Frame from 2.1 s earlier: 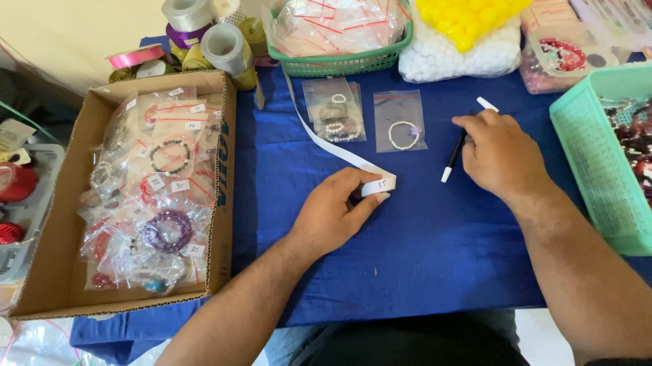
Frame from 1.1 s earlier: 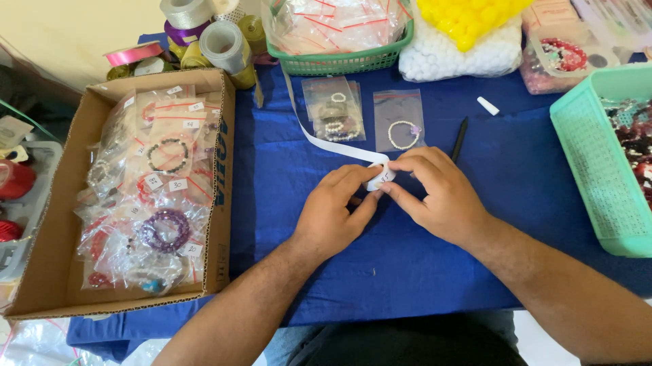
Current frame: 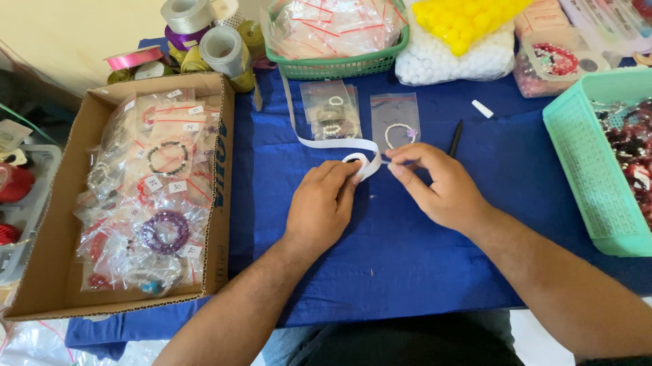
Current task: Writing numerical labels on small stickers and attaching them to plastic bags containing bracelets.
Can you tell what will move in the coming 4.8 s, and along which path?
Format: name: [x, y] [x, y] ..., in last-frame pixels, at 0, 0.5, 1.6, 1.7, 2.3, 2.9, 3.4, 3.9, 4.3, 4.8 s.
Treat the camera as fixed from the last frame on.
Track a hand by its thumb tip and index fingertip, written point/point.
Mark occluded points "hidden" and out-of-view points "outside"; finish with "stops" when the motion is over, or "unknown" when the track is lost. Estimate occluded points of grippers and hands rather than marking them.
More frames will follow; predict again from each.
white label sticker roll: [357, 166] [343, 162] [338, 165] [338, 165] [338, 165] [338, 165] [338, 165] [338, 165] [348, 165] [392, 173]
black marker pen: [455, 141] [455, 141] [455, 141] [455, 141] [455, 141] [455, 141] [455, 141] [455, 141] [456, 156] [414, 169]
bag with white bead bracelet: [395, 122] [394, 125] [365, 189] [360, 187] [371, 198] [335, 204] [173, 171] [181, 168] [190, 164] [190, 164]
white sticker numbered 35: [388, 160] [399, 121] [384, 155] [382, 164] [387, 177] [361, 183] hidden hidden hidden hidden
left hand: [355, 179]/[357, 166] [346, 183]/[347, 168] [359, 176]/[366, 164] [360, 178]/[371, 171] [373, 194]/[384, 179] [351, 197]/[358, 185] [173, 151]/[168, 152] [220, 126]/[197, 96] [338, 194]/[341, 172] [389, 194]/[386, 181]
right hand: [394, 171]/[395, 162] [402, 165]/[403, 126] [389, 196]/[395, 156] [390, 198]/[394, 167] [397, 178]/[398, 174] [415, 175]/[421, 160] [411, 178]/[414, 162] [415, 156]/[423, 144] [444, 139]/[469, 128] [409, 184]/[398, 156]

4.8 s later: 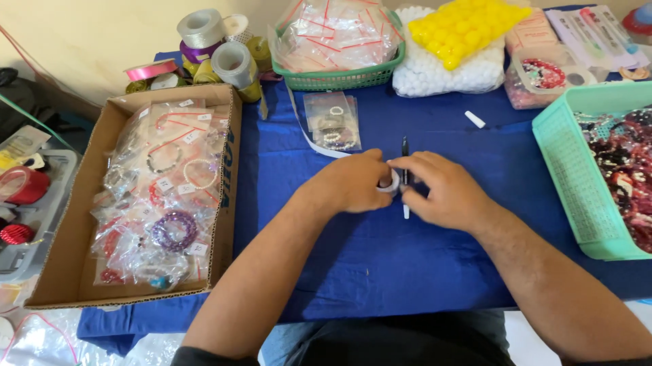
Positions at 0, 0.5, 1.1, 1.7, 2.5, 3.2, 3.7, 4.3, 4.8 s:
white label sticker roll: [388, 181] [368, 198] [369, 192] [365, 188] [363, 192] stops
black marker pen: [404, 176] [398, 181] [398, 181] [404, 168] [428, 203] [421, 205] stops
left hand: [386, 201]/[383, 189] [376, 217]/[372, 192] [371, 205]/[367, 187] [369, 200]/[365, 182] [369, 203]/[365, 187] [367, 204]/[366, 187] [370, 205]/[370, 184] stops
right hand: [404, 192]/[393, 165] [387, 206]/[385, 189] [389, 201]/[389, 183] [410, 191]/[399, 156] [395, 202]/[384, 181] [388, 202]/[384, 194] [383, 205]/[380, 194] [387, 204]/[386, 195] [388, 205]/[387, 197]

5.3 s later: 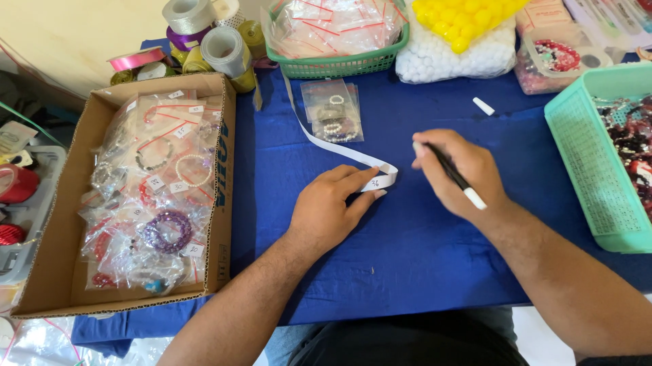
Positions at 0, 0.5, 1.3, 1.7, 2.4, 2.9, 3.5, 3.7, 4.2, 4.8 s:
white label sticker roll: [375, 183] [380, 182] [376, 179] [376, 175] [360, 171] [361, 174] [352, 169] [341, 173] [317, 162] [314, 166]
black marker pen: [452, 173] [453, 152] [456, 138] stops
bag with small white bead ring: [330, 105] [330, 105] [330, 105] [330, 105] [330, 105] [330, 105] [330, 105] [330, 105] [329, 110] [348, 106]
white sticker numbered 36: [380, 183] [380, 182] [381, 178] [384, 174] [380, 179] [383, 178] [397, 154] [402, 141] [359, 89] [356, 78]
left hand: [378, 195]/[377, 171] [373, 195]/[380, 168] [376, 198]/[378, 165] [374, 194]/[378, 166] [361, 186]/[362, 169] [363, 186]/[363, 170] [354, 186]/[352, 170] [348, 188]/[338, 182] [346, 183]/[339, 174] [373, 178]/[360, 168]
right hand: [421, 153]/[417, 140] [467, 141]/[448, 119] [382, 189]/[390, 170] [385, 186]/[394, 170] [386, 191]/[387, 183] [387, 183]/[391, 177] [408, 156]/[409, 156] [405, 160]/[412, 146] [355, 108]/[367, 84] [358, 112]/[366, 84]

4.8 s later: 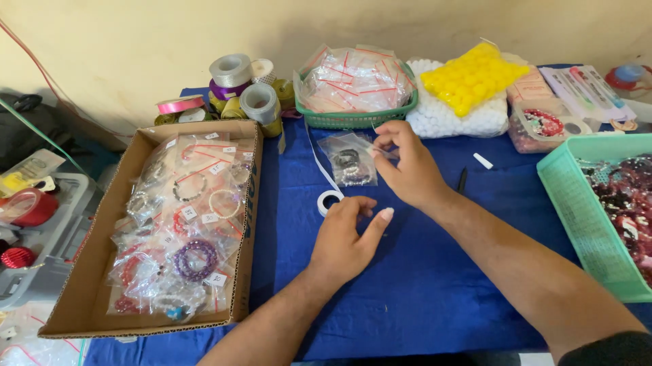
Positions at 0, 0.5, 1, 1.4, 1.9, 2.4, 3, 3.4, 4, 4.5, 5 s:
white label sticker roll: [330, 202] [330, 202] [330, 202] [330, 202] [330, 202] [330, 202] [330, 202] [330, 202] [350, 205] [400, 225] [393, 224]
black marker pen: [461, 183] [461, 183] [461, 183] [461, 183] [461, 183] [461, 183] [461, 183] [461, 183] [471, 194] [440, 196] [422, 208]
bag with small white bead ring: [369, 150] [373, 216] [385, 220] [386, 221] [380, 223] [378, 226] hidden hidden [241, 194] stops
white sticker numbered 36: [374, 127] [386, 210] [398, 200] [399, 201] [395, 206] [395, 208] hidden hidden hidden hidden hidden
left hand: [387, 214]/[374, 205] [361, 196]/[377, 187] [383, 207]/[398, 202] [385, 210]/[400, 204] [383, 211]/[389, 212] [385, 215]/[388, 215] [219, 172]/[207, 170] [261, 166]/[237, 136] [342, 215]/[333, 206] [398, 242]/[389, 226] [397, 237]/[390, 219]
right hand: [374, 155]/[382, 133] [394, 247]/[397, 218] [410, 201]/[409, 201] [408, 200]/[411, 199] [408, 203]/[417, 198] [415, 195]/[424, 188] [414, 199]/[420, 189] [412, 196]/[417, 186] [451, 178]/[471, 168] [432, 197]/[421, 188] [404, 233]/[401, 215]

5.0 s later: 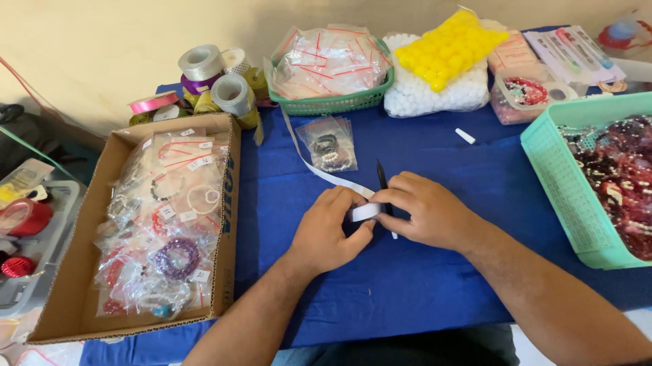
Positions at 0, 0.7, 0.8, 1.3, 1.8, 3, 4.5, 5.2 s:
black marker pen: [385, 193] [385, 193] [385, 193] [425, 191] [425, 210] [413, 218] [431, 172] [420, 175]
left hand: [371, 224]/[363, 207] [365, 216]/[362, 202] [365, 216]/[362, 202] [366, 217]/[361, 201] [366, 216]/[362, 199] [367, 218]/[363, 199] [368, 214]/[362, 197] [362, 211]/[363, 192]
right hand: [380, 220]/[375, 202] [385, 214]/[383, 198] [385, 215]/[382, 199] [414, 186]/[410, 199] [389, 209]/[383, 204] [380, 214]/[382, 207] [407, 160]/[410, 152] [431, 168]/[417, 146]

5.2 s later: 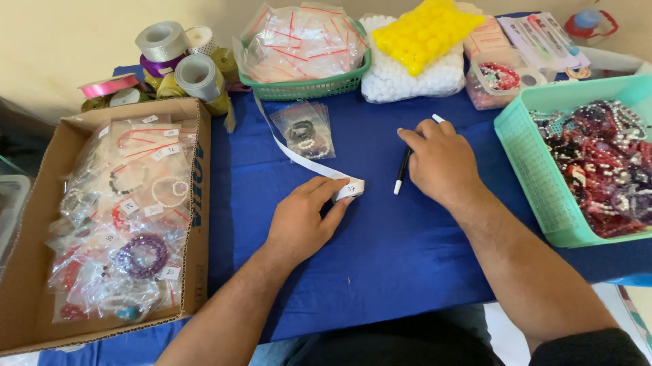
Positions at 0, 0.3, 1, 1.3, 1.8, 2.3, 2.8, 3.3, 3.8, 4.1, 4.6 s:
white label sticker roll: [348, 190] [345, 188] [344, 183] [339, 181] [284, 174] [270, 176] [273, 183] stops
bag with dark bead bracelet: [302, 130] [302, 130] [302, 130] [302, 130] [302, 130] [298, 137] [301, 138] [321, 195] [333, 201] stops
white sticker numbered 37: [351, 189] [350, 185] [353, 180] [349, 182] [366, 149] [309, 117] [321, 109] [341, 196] [351, 180] stops
left hand: [347, 201]/[347, 181] [345, 200]/[344, 179] [345, 200]/[344, 174] [342, 196]/[341, 177] [295, 191]/[298, 173] [313, 192]/[304, 187] [335, 187]/[322, 181] [319, 174]/[331, 169] [333, 178]/[347, 175] [335, 179]/[349, 176] [339, 182]/[354, 179]
right hand: [414, 156]/[400, 133] [351, 195]/[359, 181] [350, 190]/[357, 175] [354, 189]/[360, 184] [369, 166]/[372, 154] [322, 146]/[313, 121] [332, 136]/[329, 114] [351, 227]/[348, 200] [362, 180]/[361, 178] [361, 176]/[360, 175] [362, 179]/[371, 177]

